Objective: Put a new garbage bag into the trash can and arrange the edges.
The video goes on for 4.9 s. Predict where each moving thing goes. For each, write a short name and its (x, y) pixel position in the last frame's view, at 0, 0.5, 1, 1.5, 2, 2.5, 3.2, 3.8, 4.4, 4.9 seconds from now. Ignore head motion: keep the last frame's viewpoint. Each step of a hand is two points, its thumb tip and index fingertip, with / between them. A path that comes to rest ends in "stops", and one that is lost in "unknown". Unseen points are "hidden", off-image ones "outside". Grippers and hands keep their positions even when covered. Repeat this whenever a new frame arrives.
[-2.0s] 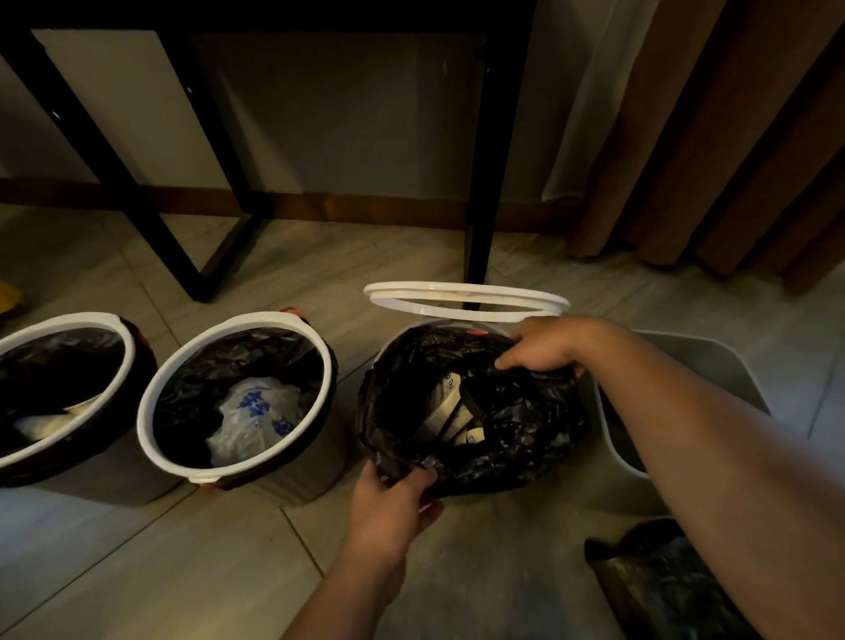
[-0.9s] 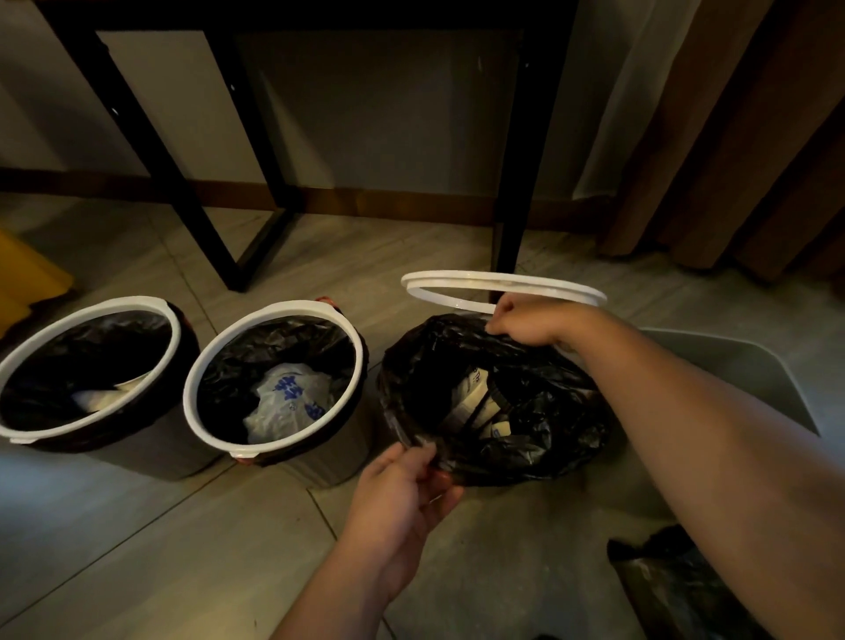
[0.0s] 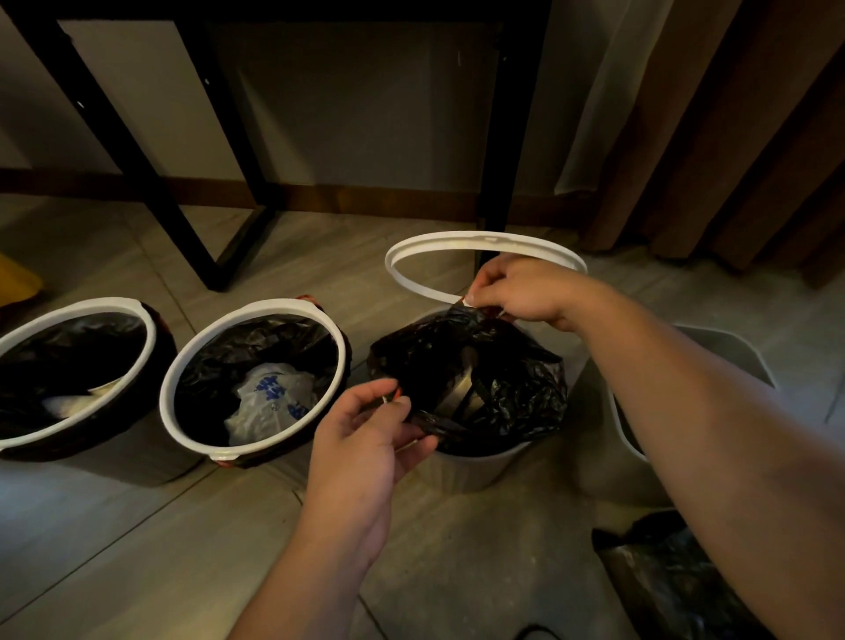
black garbage bag with red drawstring: (473, 380) (465, 380) (464, 376) (461, 372) (467, 385) (461, 407) (461, 417) (436, 426) (450, 417) (456, 412)
left hand: (403, 402)/(401, 392) (375, 368)/(363, 352) (381, 230)/(370, 229) (373, 174)/(390, 206) (368, 182)/(386, 212) (379, 153)/(397, 192) (413, 217)/(403, 208) (381, 308)/(377, 274) (345, 322)/(341, 350) (348, 312)/(359, 297)
right hand: (467, 302)/(468, 303) (462, 294)/(460, 302) (454, 223)/(453, 228) (447, 232)/(427, 230) (401, 333)/(394, 290) (386, 359)/(399, 359) (395, 356)/(396, 336) (401, 373)/(392, 377) (485, 320)/(486, 319) (557, 346)/(537, 333)

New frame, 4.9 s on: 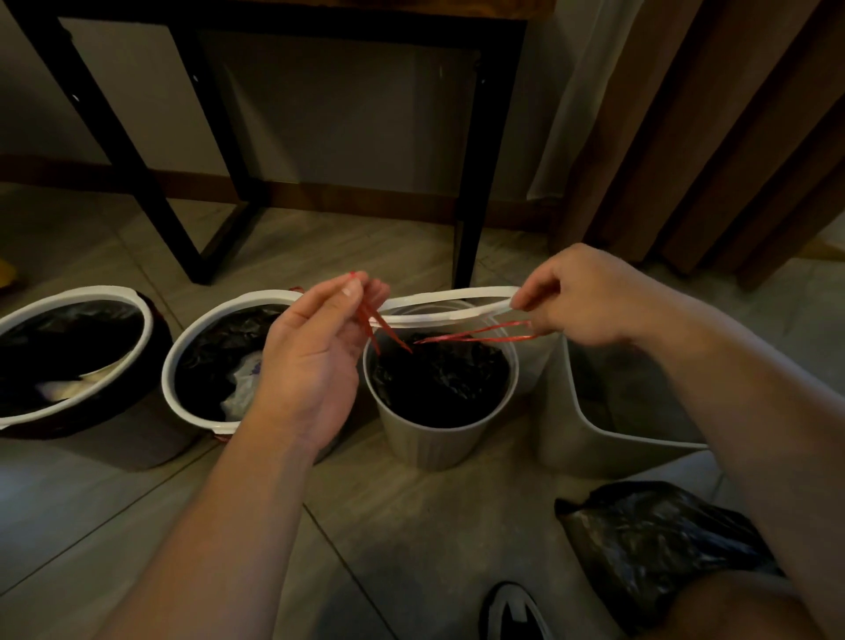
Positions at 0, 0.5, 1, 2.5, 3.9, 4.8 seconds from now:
black garbage bag with red drawstring: (442, 377) (467, 389) (450, 384) (434, 394) (447, 381) (425, 390)
left hand: (358, 293)/(365, 281) (476, 338)/(486, 323) (422, 306)/(421, 343) (397, 333)/(391, 330) (361, 445)/(351, 444) (415, 328)/(394, 332)
right hand: (523, 327)/(508, 315) (467, 315)/(457, 307) (434, 324)/(428, 311) (400, 310)/(383, 310) (491, 257)/(484, 253) (441, 395)/(435, 356)

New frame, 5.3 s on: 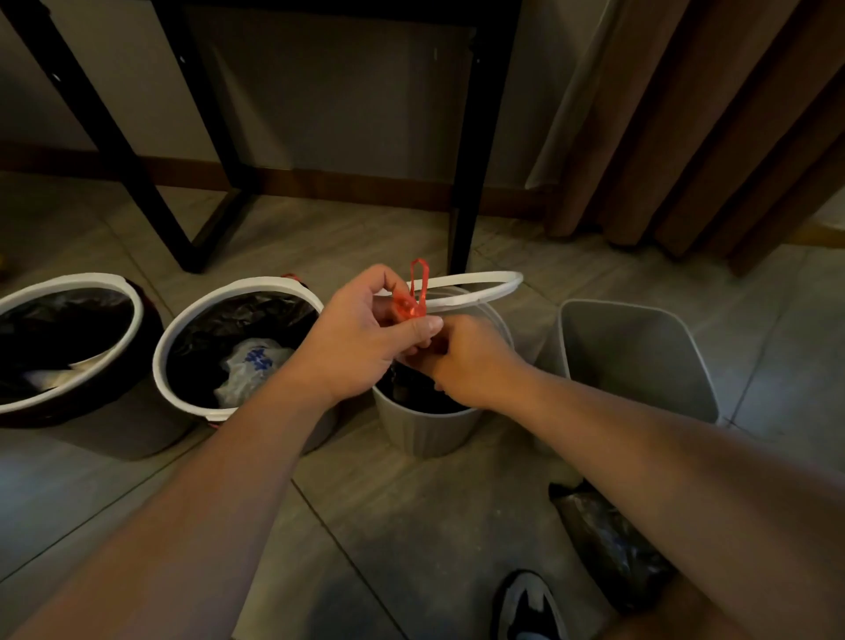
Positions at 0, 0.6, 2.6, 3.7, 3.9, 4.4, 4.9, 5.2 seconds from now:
black garbage bag with red drawstring: (416, 389) (433, 355) (511, 540) (400, 488) (399, 489) (405, 495) (403, 436) (402, 501)
left hand: (431, 326)/(412, 310) (405, 417)/(393, 383) (419, 386)/(413, 381) (420, 384)/(420, 376) (413, 378)/(416, 371) (419, 366)/(410, 381) (394, 357)/(392, 344) (300, 370)/(307, 361)
right hand: (396, 354)/(395, 337) (447, 280)/(449, 283) (510, 434)/(554, 471) (475, 498)/(444, 489) (477, 487)/(425, 472) (439, 455)/(434, 470) (385, 506)/(404, 493) (327, 497)/(340, 480)

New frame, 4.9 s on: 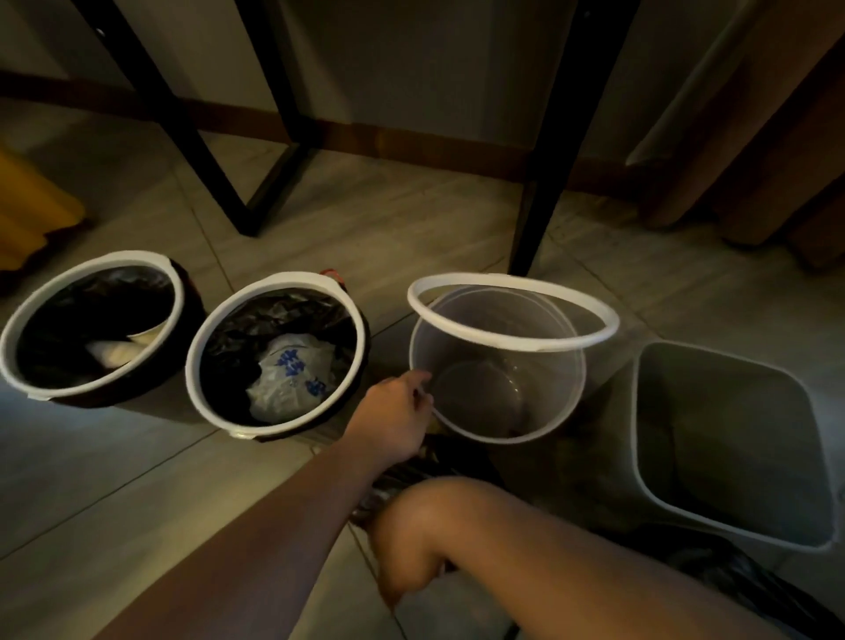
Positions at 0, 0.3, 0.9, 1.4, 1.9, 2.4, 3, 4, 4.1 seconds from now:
black garbage bag with red drawstring: (429, 468) (417, 541) (382, 512) stops
black garbage bag with red drawstring and white plastic waste: (277, 356) (277, 356) (277, 356) (277, 356) (270, 343) (294, 357) (281, 360) (304, 358) (307, 359)
white trash can rim ring: (275, 355) (278, 355) (179, 394) (267, 357) (231, 355) (178, 300) (227, 219) (221, 288) (221, 288)
left hand: (426, 395)/(427, 374) (320, 406)/(329, 393) (157, 455)/(171, 442) (204, 402)/(201, 415) (200, 396)/(189, 396) (213, 405)/(201, 392) (201, 398)/(187, 412) (201, 387)/(192, 364) (202, 389)/(199, 357)
right hand: (388, 587)/(414, 567) (331, 559)/(350, 534) (154, 501)/(176, 477) (235, 439)/(234, 423) (199, 427)/(187, 399) (193, 280)/(183, 269) (302, 226)/(312, 161) (344, 293)/(349, 301) (344, 297)/(347, 304)

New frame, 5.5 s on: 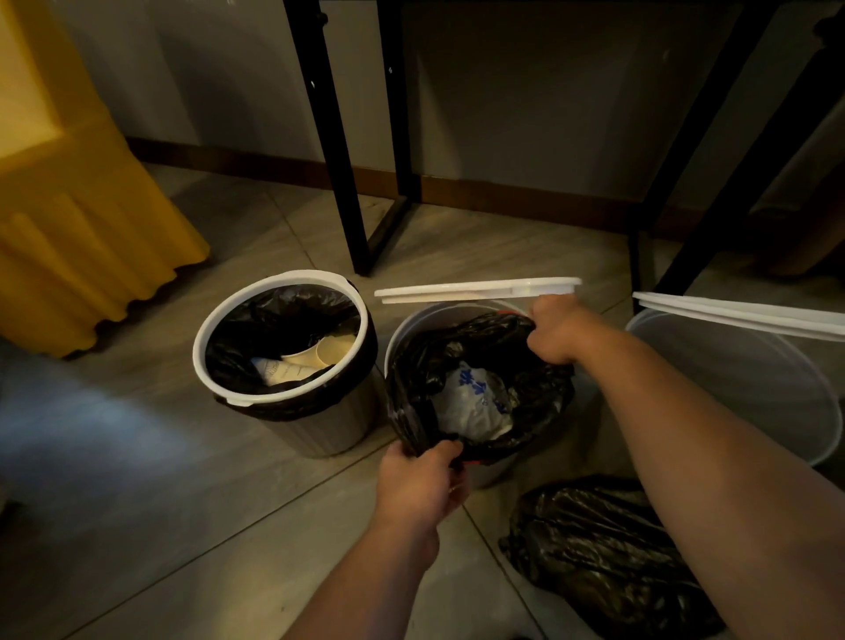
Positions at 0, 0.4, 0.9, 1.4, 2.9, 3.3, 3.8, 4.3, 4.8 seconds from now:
black garbage bag with red drawstring and white plastic waste: (478, 388) (480, 387) (481, 389) (469, 384) (457, 392) (458, 393) (446, 389) (473, 397) (473, 401)
left hand: (459, 444)/(441, 439) (454, 454)/(450, 433) (463, 456)/(454, 446) (440, 428)/(435, 425) (385, 459)/(376, 457) (381, 432)/(377, 419) (386, 417)/(385, 412) (383, 256)/(430, 287) (364, 196)/(426, 248)
right hand: (534, 336)/(532, 329) (536, 331)/(521, 327) (510, 345)/(528, 333) (524, 324)/(523, 330) (493, 328)/(493, 332) (509, 331)/(486, 327) (490, 321)/(470, 314) (462, 290)/(441, 272) (517, 357)/(505, 363)

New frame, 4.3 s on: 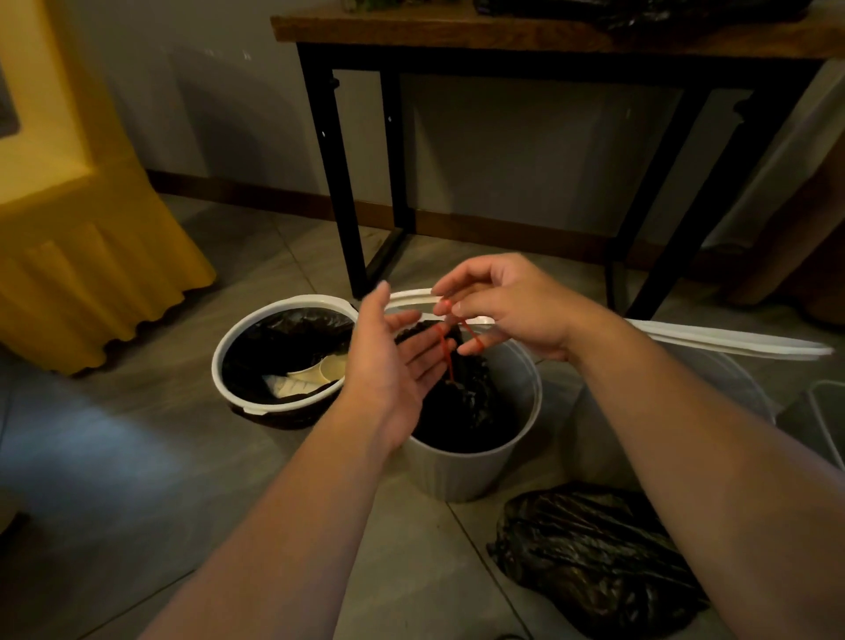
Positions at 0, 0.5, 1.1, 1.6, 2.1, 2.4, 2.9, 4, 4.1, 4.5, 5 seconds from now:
black garbage bag with red drawstring and white plastic waste: (462, 399) (461, 400) (443, 411) (440, 398) (438, 399) (439, 401) (430, 404) (448, 419) (450, 417) (460, 418) (466, 427)
left hand: (392, 285)/(428, 309) (379, 241)/(425, 279) (422, 226)/(456, 268) (394, 208)/(430, 240) (393, 208)/(424, 235) (410, 216)/(433, 242) (406, 256)/(407, 237) (380, 385)/(367, 405) (387, 381)/(362, 415) (440, 339)/(435, 300) (482, 322)/(495, 351)
right hand: (453, 312)/(436, 298) (498, 367)/(489, 373) (415, 346)/(412, 362) (433, 364)/(456, 353) (437, 387)/(436, 377) (412, 385)/(419, 360) (434, 383)/(434, 387) (479, 269)/(494, 294) (490, 252)/(502, 279) (504, 275)/(493, 296) (464, 296)/(454, 306)

